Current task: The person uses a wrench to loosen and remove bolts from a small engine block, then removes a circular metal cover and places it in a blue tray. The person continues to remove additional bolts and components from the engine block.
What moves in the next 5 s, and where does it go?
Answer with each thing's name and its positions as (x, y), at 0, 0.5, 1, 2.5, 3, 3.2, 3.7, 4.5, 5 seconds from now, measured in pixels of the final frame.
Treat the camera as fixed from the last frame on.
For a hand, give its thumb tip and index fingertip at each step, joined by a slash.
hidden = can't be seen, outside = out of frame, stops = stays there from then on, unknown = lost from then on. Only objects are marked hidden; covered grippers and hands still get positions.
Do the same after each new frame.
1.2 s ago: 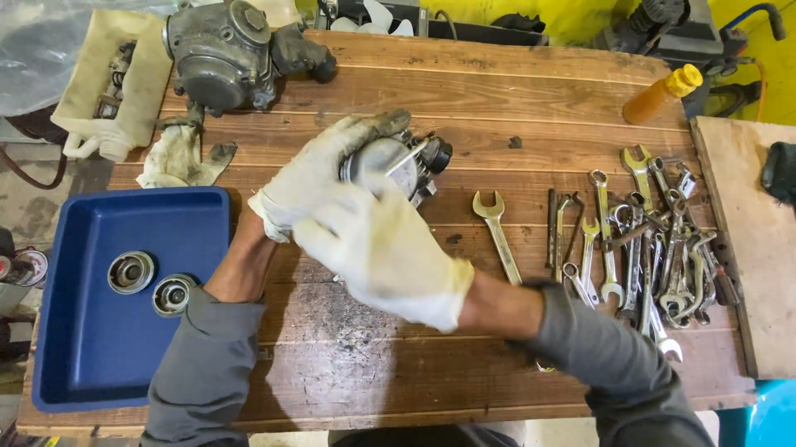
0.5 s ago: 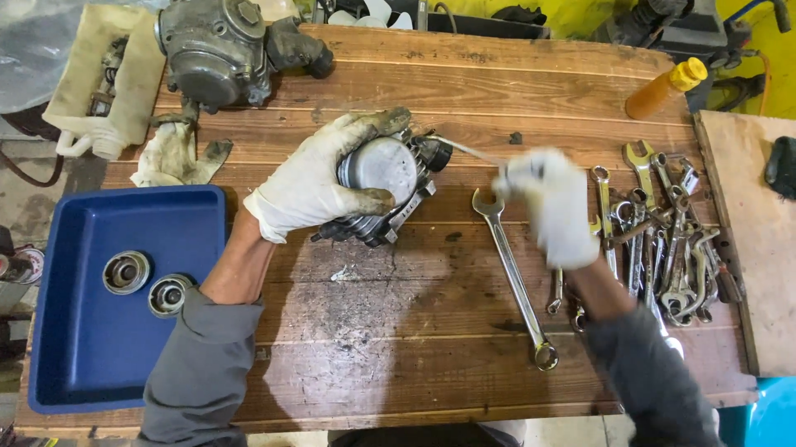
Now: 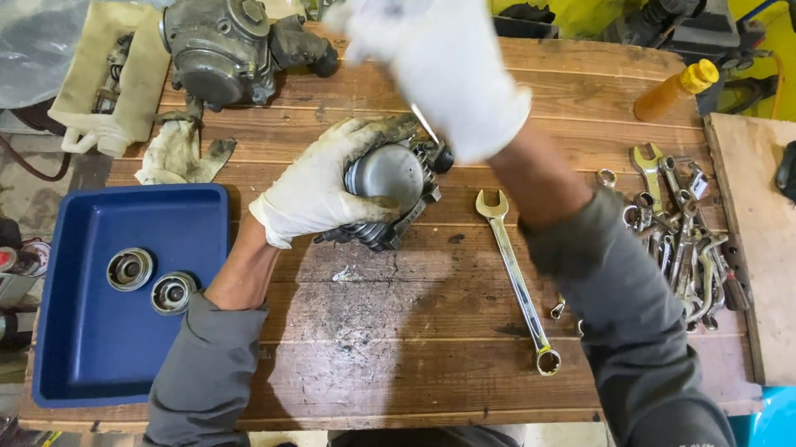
small silver wrench: (423, 122) (427, 208) (451, 204) (415, 124) (434, 127) (435, 138) (419, 130) (414, 128) (424, 118)
left hand: (399, 216)/(404, 140) (397, 215)/(413, 126) (416, 212)/(419, 127) (397, 175)/(398, 121) (400, 176)/(401, 120) (405, 181)/(408, 122) stops
right hand: (351, 55)/(327, 32) (410, 257)/(390, 277) (449, 220)/(462, 182) (421, 139)/(415, 134) (422, 137)/(421, 135) (422, 144)/(418, 136) (422, 147)/(424, 140) (426, 145)/(422, 136) (423, 152)/(424, 135)

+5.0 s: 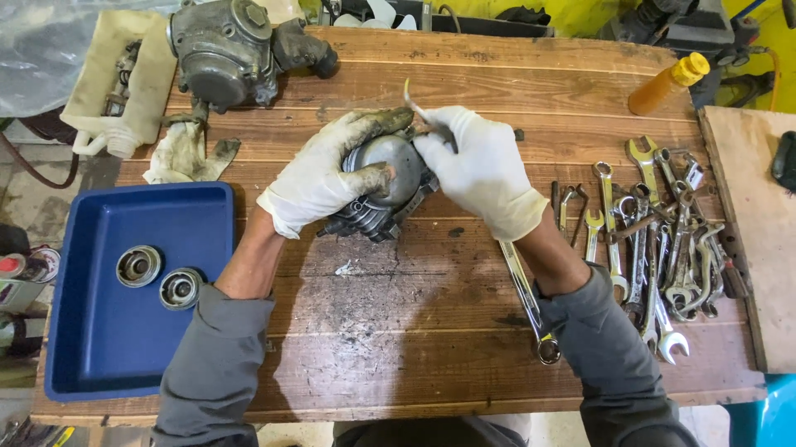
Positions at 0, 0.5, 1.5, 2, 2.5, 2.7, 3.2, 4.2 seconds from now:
small silver wrench: (419, 112) (405, 120) (437, 115) (408, 131) (414, 121) (415, 103) (225, 186) (424, 212)
left hand: (397, 174)/(407, 119) (401, 177)/(403, 126) (404, 176)/(405, 121) (400, 180)/(400, 126) (395, 175)/(396, 125) (389, 177)/(392, 131) (385, 175)/(395, 120) (402, 162)/(389, 109)
right hand: (419, 145)/(420, 128) (420, 143)/(417, 140) (419, 132)/(425, 138) (431, 146)/(421, 146) (410, 143)/(411, 145) (417, 137)/(407, 131) (173, 240)/(165, 255) (432, 227)/(413, 218)

